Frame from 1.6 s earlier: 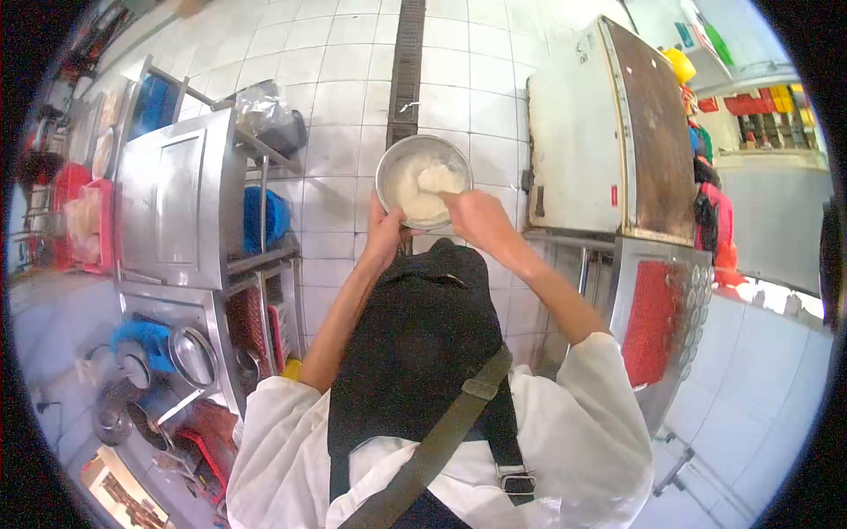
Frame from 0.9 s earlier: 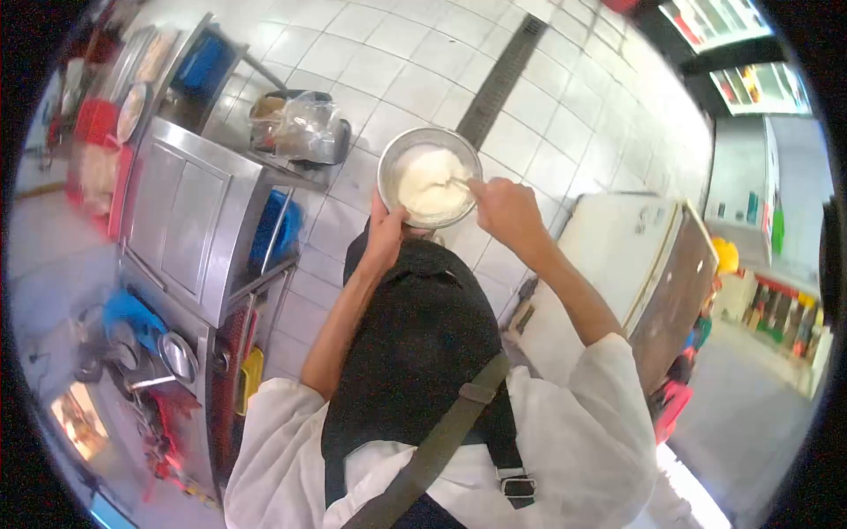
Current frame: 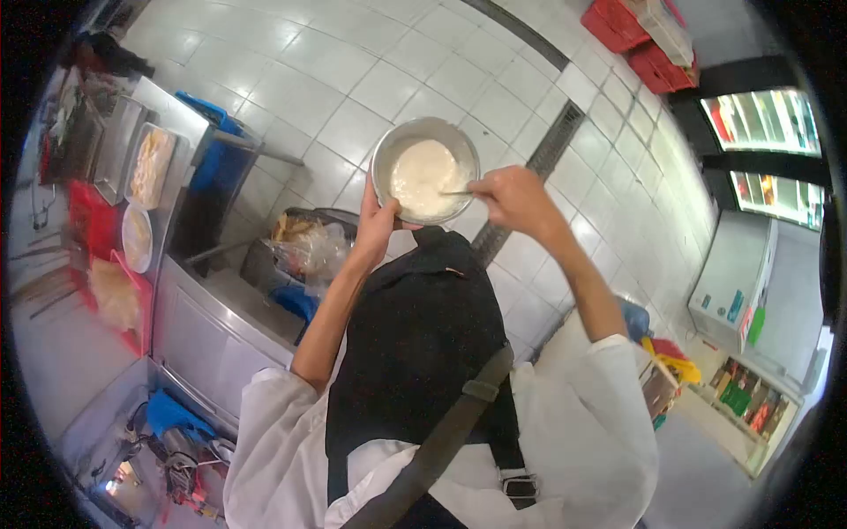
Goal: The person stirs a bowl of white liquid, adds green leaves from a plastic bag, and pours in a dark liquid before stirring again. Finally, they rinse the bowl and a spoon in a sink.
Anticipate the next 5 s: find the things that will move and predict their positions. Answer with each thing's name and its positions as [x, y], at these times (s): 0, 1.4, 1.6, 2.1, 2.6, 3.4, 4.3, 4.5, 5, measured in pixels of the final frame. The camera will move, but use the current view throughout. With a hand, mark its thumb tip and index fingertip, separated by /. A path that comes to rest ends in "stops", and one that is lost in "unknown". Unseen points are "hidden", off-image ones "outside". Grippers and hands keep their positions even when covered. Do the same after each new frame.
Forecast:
steel bowl of white batter: [425, 171] outside outside outside outside hidden hidden hidden hidden
metal spoon: [454, 193] outside outside outside outside hidden hidden hidden hidden
left hand: [398, 201]/[379, 157] outside outside outside outside unknown
right hand: [486, 192]/[474, 186] outside outside outside outside unknown

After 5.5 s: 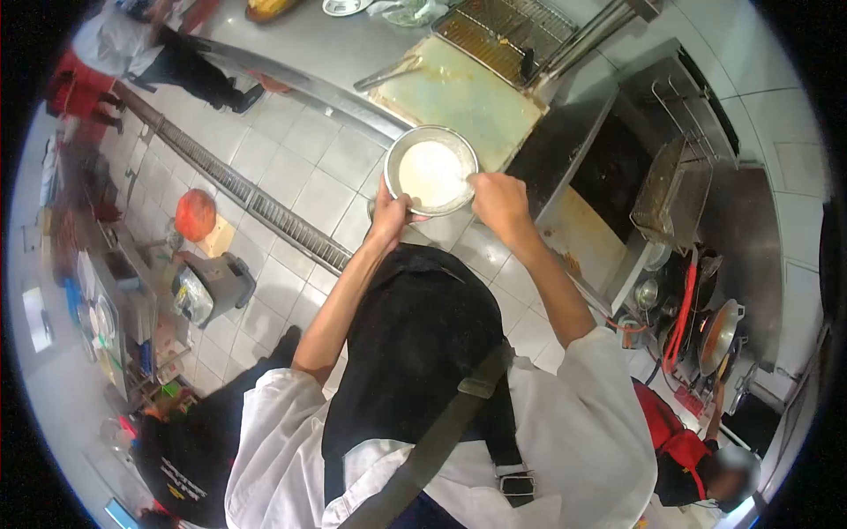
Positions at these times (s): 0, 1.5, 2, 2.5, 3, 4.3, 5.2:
steel bowl of white batter: [431, 171] [466, 92] stops
metal spoon: [462, 181] [490, 90] stops
clear plastic bag: [408, 16] [379, 30] [369, 41] [347, 71] [287, 110] [240, 69] [279, 13]
bunch of green leaves: [408, 16] [379, 35] [368, 45] [346, 76] [283, 120] [227, 87] [286, 16]
left hand: [410, 197]/[395, 161] [382, 33]/[392, 26] [367, 50]/[370, 47] [350, 75]/[355, 74] [311, 104]/[312, 90] [258, 63]/[276, 67] [280, 30]/[282, 29]
right hand: [479, 190]/[470, 184] [390, 31]/[392, 34] [378, 42]/[376, 38] [360, 69]/[358, 62] [314, 114]/[311, 103] [305, 30]/[307, 26] outside

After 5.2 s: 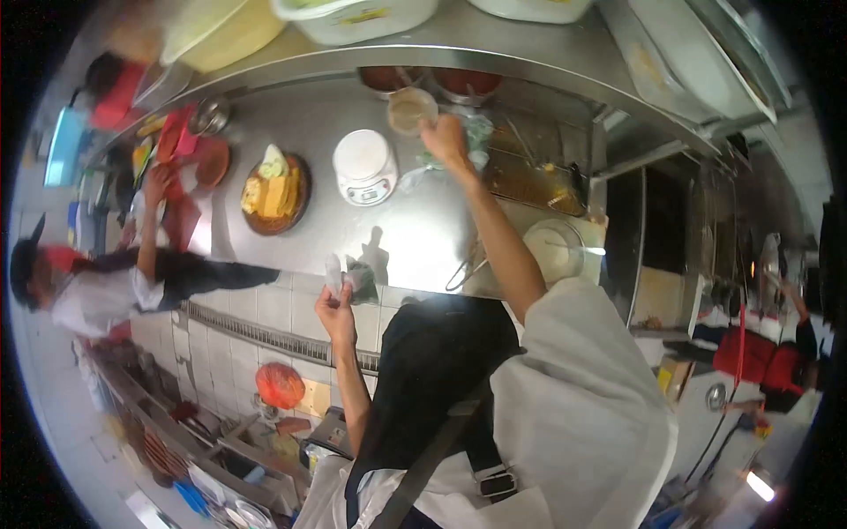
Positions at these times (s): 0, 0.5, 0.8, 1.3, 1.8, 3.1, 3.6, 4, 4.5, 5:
clear plastic bag: [347, 278] [480, 279] [573, 402] [603, 499] outside [684, 515] [704, 502] [722, 484] stops
bunch of green leaves: [359, 279] [495, 375] [564, 417] [585, 506] outside [684, 514] [704, 503] [721, 485] stops
translucent plastic measuring cup: [410, 111] [634, 371] [625, 454] [593, 501] outside [676, 518] [698, 507] [700, 521] outside outside
left hand: [347, 280]/[347, 275] [490, 290]/[489, 287] [589, 395]/[584, 392] [612, 505]/[609, 500] outside [689, 512]/[685, 514] [709, 498]/[707, 499] [727, 481]/[725, 482] [724, 471]/[722, 471] [726, 479]/[724, 477]
right hand: [418, 116]/[427, 131] [666, 387]/[660, 384] [626, 468]/[637, 467] [592, 503]/[591, 498] outside [679, 518]/[680, 517] [703, 505]/[703, 503] [700, 524]/[699, 526] outside outside

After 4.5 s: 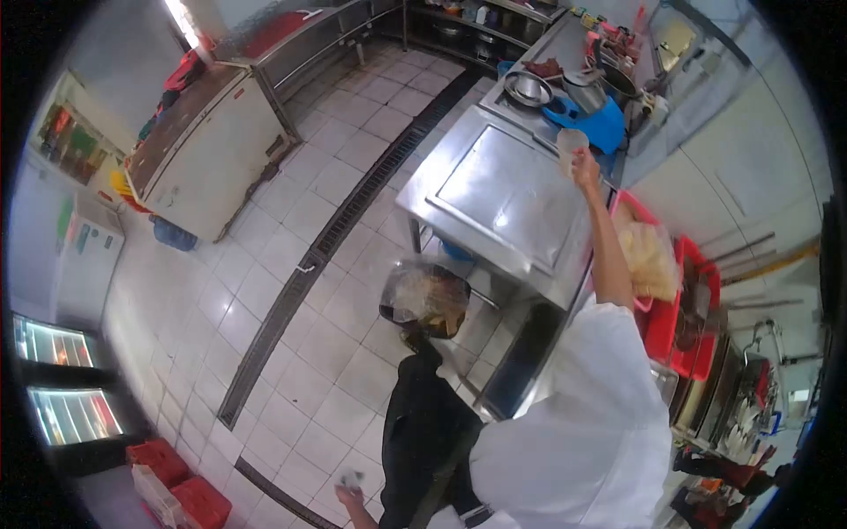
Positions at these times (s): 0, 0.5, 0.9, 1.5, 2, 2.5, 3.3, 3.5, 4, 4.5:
clear plastic bag: [349, 480] [312, 424] [273, 372] outside outside outside outside outside hidden hidden
bunch of green leaves: [352, 477] [313, 422] [276, 372] outside outside outside outside outside hidden hidden
translucent plastic measuring cup: [572, 149] [551, 114] hidden hidden hidden hidden hidden hidden hidden hidden
left hand: [330, 477]/[335, 471] [295, 420]/[299, 415] [259, 385]/[264, 380] outside outside outside outside outside unknown
right hand: [574, 153]/[572, 149] [551, 114]/[559, 105] [305, 306]/[287, 308] outside outside outside outside outside unknown

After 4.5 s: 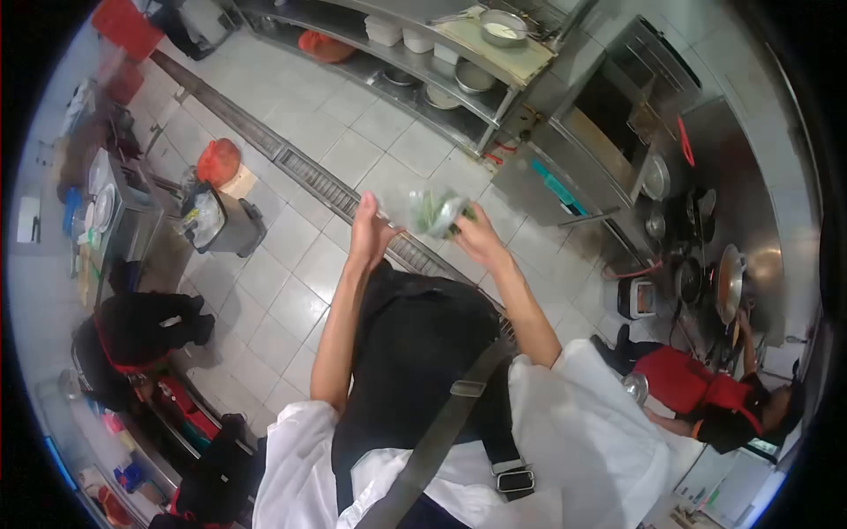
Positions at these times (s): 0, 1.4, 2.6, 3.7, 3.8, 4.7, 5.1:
clear plastic bag: [423, 210] [416, 47] [441, 10] stops
bunch of green leaves: [437, 213] [429, 37] [448, 8] [441, 7] [444, 12] [428, 7] [421, 5]
left hand: [372, 188]/[390, 186] [416, 23]/[423, 25] outside outside [444, 8]/[452, 4] outside [333, 5]/[332, 4]
right hand: [449, 203]/[445, 194] [439, 30]/[434, 31] [468, 6]/[461, 10] [453, 8]/[450, 5] [458, 11]/[453, 8] [386, 10]/[382, 12] outside

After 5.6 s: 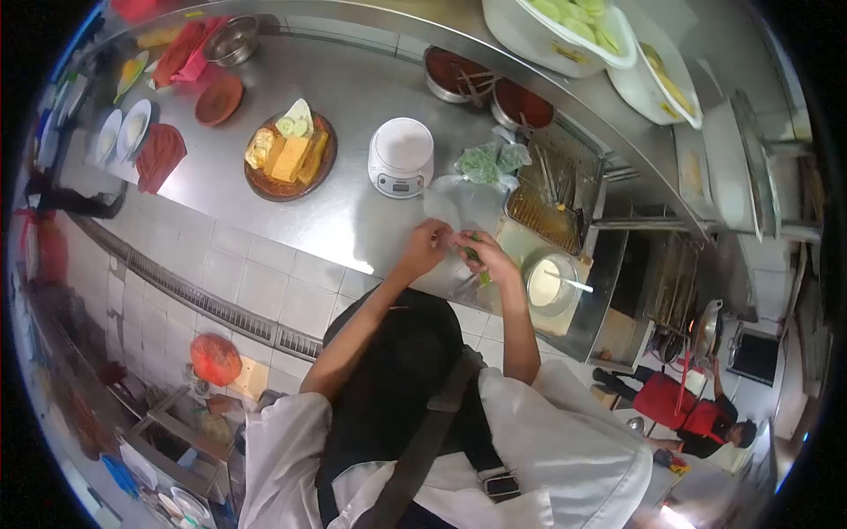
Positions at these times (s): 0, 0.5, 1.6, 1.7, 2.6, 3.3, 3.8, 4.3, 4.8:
bunch of green leaves: [476, 262] [382, 237] hidden hidden [60, 334] hidden hidden hidden hidden
small crumpled plastic wrapper: [450, 239] [362, 233] [93, 327] [93, 339] [121, 478] [135, 488] hidden [47, 369] [49, 378]
small empty steel bowl: hidden hidden [147, 497] [147, 497] [147, 497] [148, 502] [65, 423] [51, 383] [52, 393]
left hand: [448, 236]/[447, 226] [351, 250]/[356, 240] [93, 339]/[96, 335] [94, 352]/[96, 350] [118, 476]/[119, 478] [131, 483]/[137, 489] unknown
right hand: [458, 232]/[456, 236] [365, 213]/[359, 217] [93, 336]/[92, 332] [95, 342]/[95, 342] [57, 335]/[59, 337] unknown

